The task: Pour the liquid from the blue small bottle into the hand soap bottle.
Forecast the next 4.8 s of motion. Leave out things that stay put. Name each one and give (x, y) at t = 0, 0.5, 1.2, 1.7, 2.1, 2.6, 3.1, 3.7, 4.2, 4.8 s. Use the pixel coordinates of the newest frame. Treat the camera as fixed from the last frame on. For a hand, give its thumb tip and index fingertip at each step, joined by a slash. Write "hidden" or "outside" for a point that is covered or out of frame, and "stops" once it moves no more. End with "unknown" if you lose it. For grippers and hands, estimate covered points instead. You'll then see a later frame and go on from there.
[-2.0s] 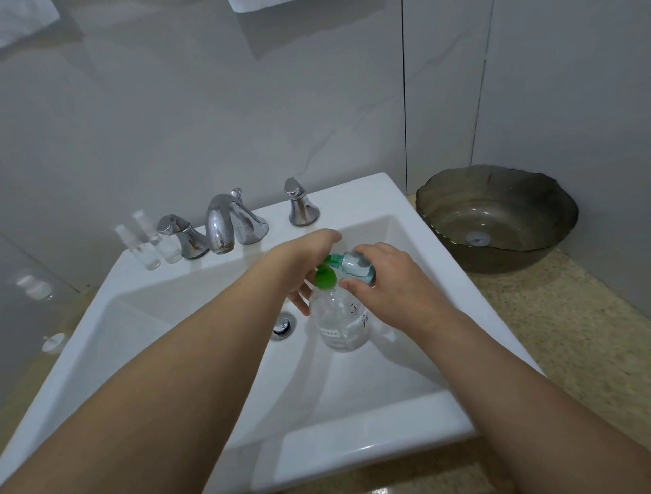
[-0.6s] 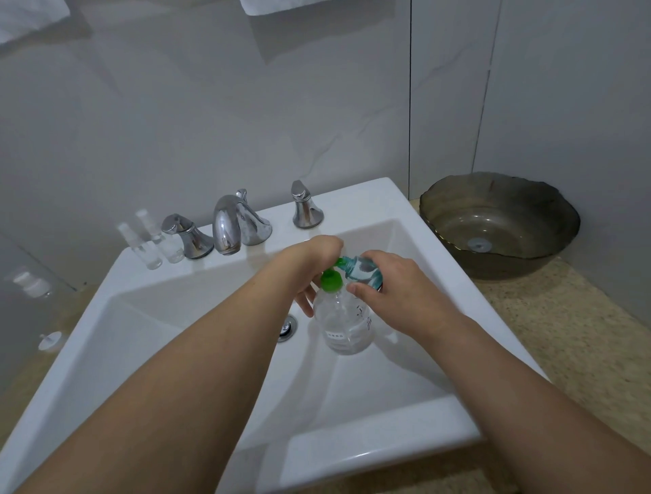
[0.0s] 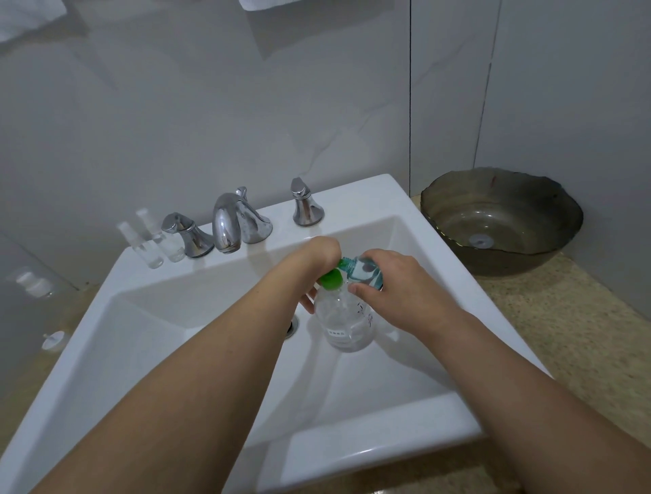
left hand: (324, 263)/(336, 281) (344, 236)/(341, 275) (341, 248)/(342, 277) (328, 261)/(338, 280) (327, 264)/(340, 281) (348, 237)/(348, 278) (331, 262)/(343, 277) (342, 242)/(343, 274) (327, 264)/(340, 277) (345, 229)/(341, 271)

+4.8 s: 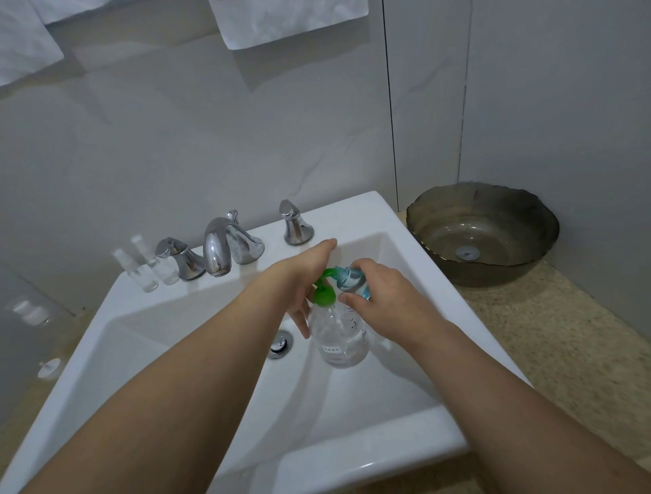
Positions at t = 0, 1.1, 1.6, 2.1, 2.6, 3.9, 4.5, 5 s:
left hand: (334, 248)/(332, 289) (337, 258)/(333, 294) (317, 283)/(328, 299) (321, 276)/(326, 296) (316, 281)/(326, 298) (316, 282)/(328, 297) (324, 276)/(333, 295) (315, 281)/(328, 296)
right hand: (339, 290)/(348, 264) (338, 292)/(347, 265) (340, 298)/(349, 273) (338, 296)/(346, 272) (340, 296)/(349, 274) (340, 297)/(349, 276) (336, 293)/(346, 272) (337, 298)/(347, 279)

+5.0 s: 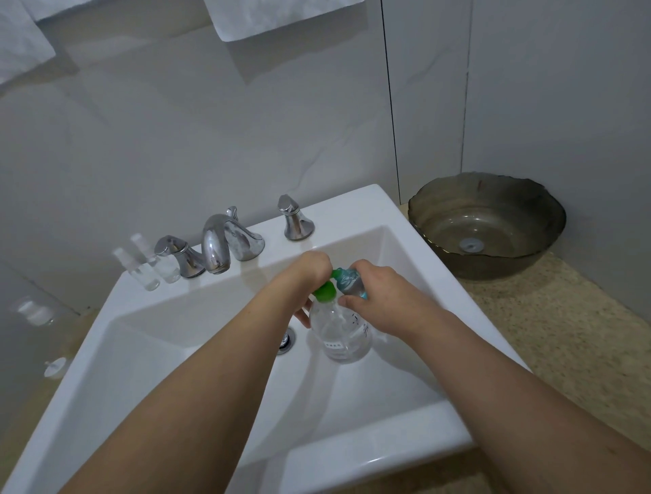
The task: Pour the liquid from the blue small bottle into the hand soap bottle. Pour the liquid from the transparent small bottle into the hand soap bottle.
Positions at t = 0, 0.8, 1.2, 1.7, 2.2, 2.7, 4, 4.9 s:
small blue bottle: (351, 283) (350, 280) (351, 282) (350, 283) (361, 270) (305, 291) (85, 355) (154, 316)
white spray cap: (55, 368) (55, 368) (55, 368) (55, 368) (55, 368) (55, 368) (46, 375) (42, 303)
left hand: (316, 276)/(330, 291) (318, 274)/(332, 292) (316, 276)/(330, 293) (318, 273)/(330, 290) (308, 240)/(330, 275) (256, 294)/(277, 322) (52, 384)/(43, 379) (50, 292)/(48, 307)
right hand: (338, 293)/(349, 275) (334, 291)/(347, 273) (336, 292)/(349, 275) (335, 294)/(347, 274) (344, 279)/(357, 259) (280, 302)/(300, 277) (59, 368)/(82, 342) (137, 329)/(150, 315)

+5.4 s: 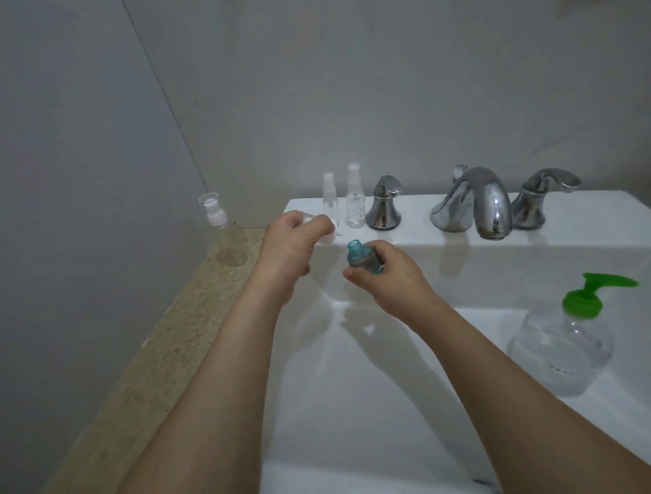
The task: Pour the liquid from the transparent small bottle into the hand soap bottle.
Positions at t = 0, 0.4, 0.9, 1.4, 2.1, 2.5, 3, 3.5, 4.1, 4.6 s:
small blue bottle: (364, 259) (364, 259) (356, 265) (358, 265) (358, 264) (357, 265) (358, 264) (358, 265) (350, 244) (346, 247)
white spray cap: (315, 221) (322, 231) (332, 250) (335, 256) (335, 258) (336, 258) (333, 260) (334, 261) (323, 246) (320, 243)
left hand: (330, 227)/(315, 227) (337, 229)/(317, 240) (346, 226)/(329, 262) (337, 229)/(323, 253) (334, 233)/(324, 251) (332, 238)/(323, 249) (327, 226)/(326, 251) (333, 238)/(325, 253) (319, 226)/(322, 244) (325, 220)/(316, 242)
right hand: (344, 266)/(355, 252) (345, 270)/(355, 254) (339, 279)/(349, 253) (338, 279)/(354, 258) (337, 278)/(350, 256) (338, 278)/(348, 253) (340, 277)/(346, 249) (341, 276)/(347, 248) (349, 242)/(349, 227) (351, 232)/(341, 246)

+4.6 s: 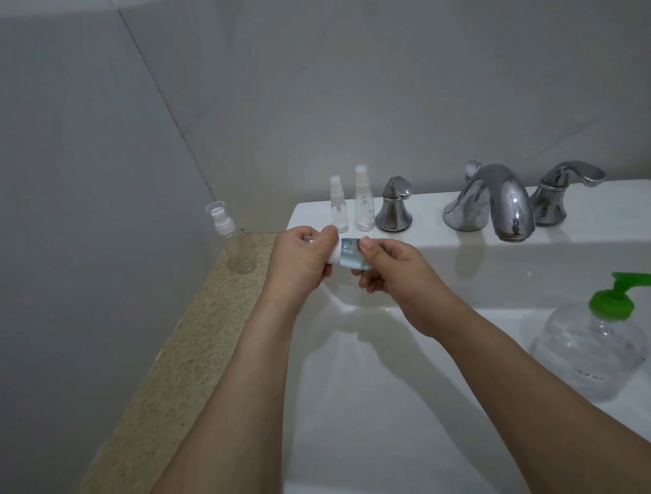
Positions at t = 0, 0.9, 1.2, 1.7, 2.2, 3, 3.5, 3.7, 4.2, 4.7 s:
small blue bottle: (356, 254) (239, 288) (230, 312) stops
white spray cap: (330, 250) (220, 261) (213, 287) hidden hidden (218, 288) stops
small transparent bottle: (237, 252) (237, 252) (237, 252) (237, 252) (240, 246) (295, 226) (357, 271) (358, 267) (365, 263) (371, 261)
white spray cap: (221, 218) (221, 218) (221, 218) (221, 218) (227, 211) (244, 211) (326, 265) (322, 262) (330, 262) (336, 258)
left hand: (334, 226)/(325, 250) (231, 266)/(225, 273) (226, 292)/(219, 297) (214, 248)/(193, 237) (231, 219)/(215, 220) (268, 197)/(242, 195) (342, 249)/(329, 259) (337, 251)/(330, 243) (340, 252)/(335, 254) (349, 262)/(336, 259)
right hand: (361, 237)/(351, 252) (258, 273)/(280, 234) (250, 283)/(264, 241) (258, 275)/(272, 238) (271, 264)/(284, 229) (289, 266)/(321, 214) (352, 287)/(361, 256) (352, 283)/(363, 253) (361, 276)/(371, 249) (371, 275)/(373, 249)

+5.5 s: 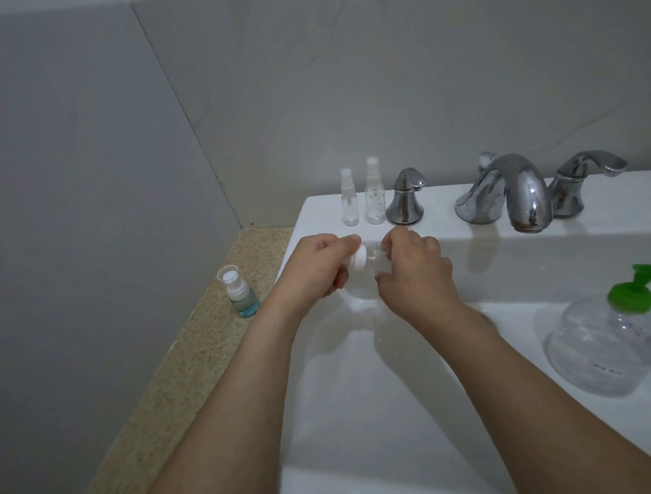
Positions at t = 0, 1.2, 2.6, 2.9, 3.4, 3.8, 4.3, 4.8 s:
small transparent bottle: (381, 256) (381, 249) (313, 283) (308, 299) (316, 303) (448, 316) outside outside
white spray cap: (352, 257) (348, 249) (239, 289) (243, 312) (240, 316) stops
left hand: (358, 238)/(340, 264) (349, 221)/(339, 262) (239, 289)/(236, 297) (241, 318)/(241, 328) (221, 324)/(217, 316) unknown
right hand: (382, 270)/(386, 250) (393, 263)/(393, 237) (291, 301)/(314, 283) (292, 315)/(311, 298) (301, 324)/(319, 307) (432, 349)/(449, 324) outside outside

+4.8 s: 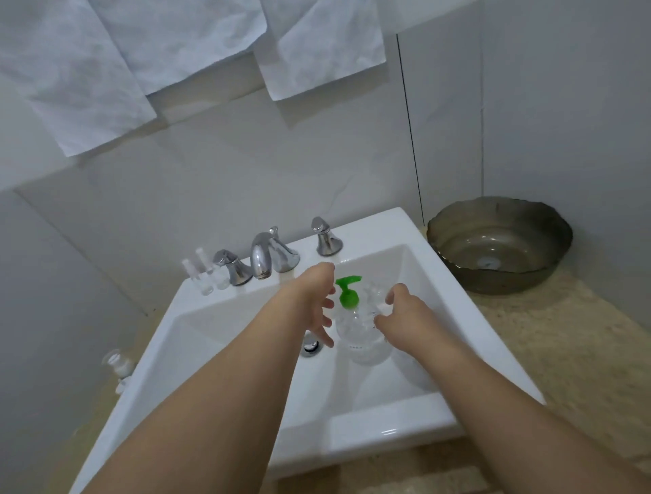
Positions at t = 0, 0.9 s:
left hand: (329, 275)/(334, 297) (349, 275)/(347, 295)

